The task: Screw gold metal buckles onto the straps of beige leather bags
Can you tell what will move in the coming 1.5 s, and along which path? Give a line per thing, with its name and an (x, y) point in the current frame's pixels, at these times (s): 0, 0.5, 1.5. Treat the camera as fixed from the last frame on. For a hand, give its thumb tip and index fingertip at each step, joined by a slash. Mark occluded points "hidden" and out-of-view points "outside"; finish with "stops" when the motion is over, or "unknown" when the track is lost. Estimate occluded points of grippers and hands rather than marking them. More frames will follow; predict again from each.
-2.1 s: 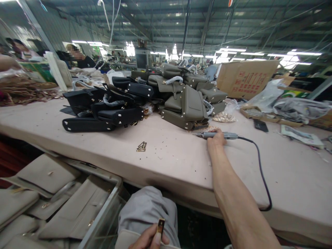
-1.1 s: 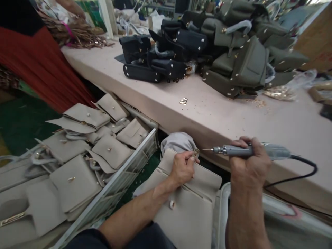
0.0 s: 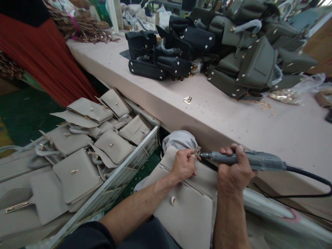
grey electric screwdriver: (246, 160) (247, 162) (230, 150)
right hand: (237, 148)/(242, 152) (228, 147)/(231, 151) (203, 146)/(208, 145)

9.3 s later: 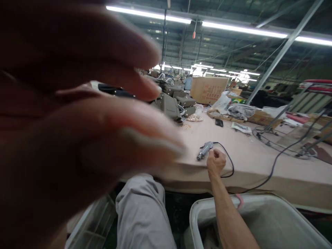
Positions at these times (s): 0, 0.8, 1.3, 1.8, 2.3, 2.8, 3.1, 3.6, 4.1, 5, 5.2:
right hand: (213, 152)/(214, 150) (211, 152)/(212, 150) (211, 152)/(212, 150) (211, 151)/(213, 150) (211, 149)/(212, 148) (217, 135)/(218, 136) (203, 124)/(205, 124) (213, 121)/(220, 123) (211, 123)/(216, 125) (204, 113)/(208, 116) (199, 113)/(203, 116)

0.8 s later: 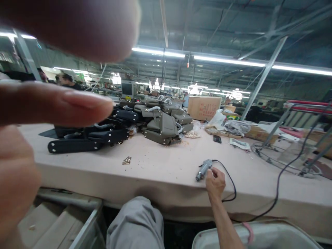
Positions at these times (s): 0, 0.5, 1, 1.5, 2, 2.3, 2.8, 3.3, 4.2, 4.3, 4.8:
right hand: (211, 171)/(212, 170) (211, 172)/(212, 170) (210, 171)/(213, 169) (210, 168)/(211, 167) (215, 153)/(217, 154) (202, 141)/(203, 141) (211, 138)/(219, 139) (209, 140)/(215, 142) (202, 130)/(206, 133) (197, 130)/(201, 133) (201, 138)/(202, 138)

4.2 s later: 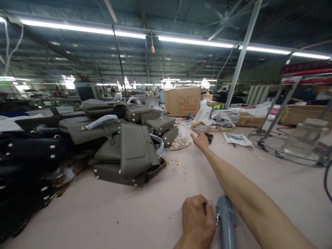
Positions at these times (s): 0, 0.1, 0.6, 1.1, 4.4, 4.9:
clear bag of pale gold fittings: (180, 141) (180, 141) (182, 142) (184, 147) hidden (192, 151)
right hand: (192, 135)/(198, 136) (185, 135)/(191, 137) (195, 147)/(194, 146) (200, 147)/(202, 147) unknown

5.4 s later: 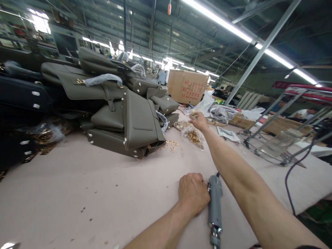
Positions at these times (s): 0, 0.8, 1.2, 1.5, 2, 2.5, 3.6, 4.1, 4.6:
clear bag of gold buckles: (193, 137) (197, 140) (197, 140) (201, 142) stops
small gold buckle: hidden hidden hidden hidden (209, 140) (211, 140) hidden (214, 147) (214, 147)
right hand: (193, 122)/(196, 116) (196, 144)/(198, 141) (203, 146)/(199, 144) (203, 142)/(202, 140) (207, 140)/(207, 139) (213, 139)/(213, 140) (205, 152)/(204, 149) (215, 141)/(217, 143) (200, 146)/(203, 146)

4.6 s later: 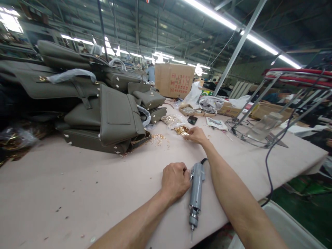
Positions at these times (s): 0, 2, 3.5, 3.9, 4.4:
right hand: (186, 136)/(188, 136) (204, 125)/(204, 126) (180, 133)/(178, 131) (189, 127)/(189, 131) (187, 131)/(186, 130)

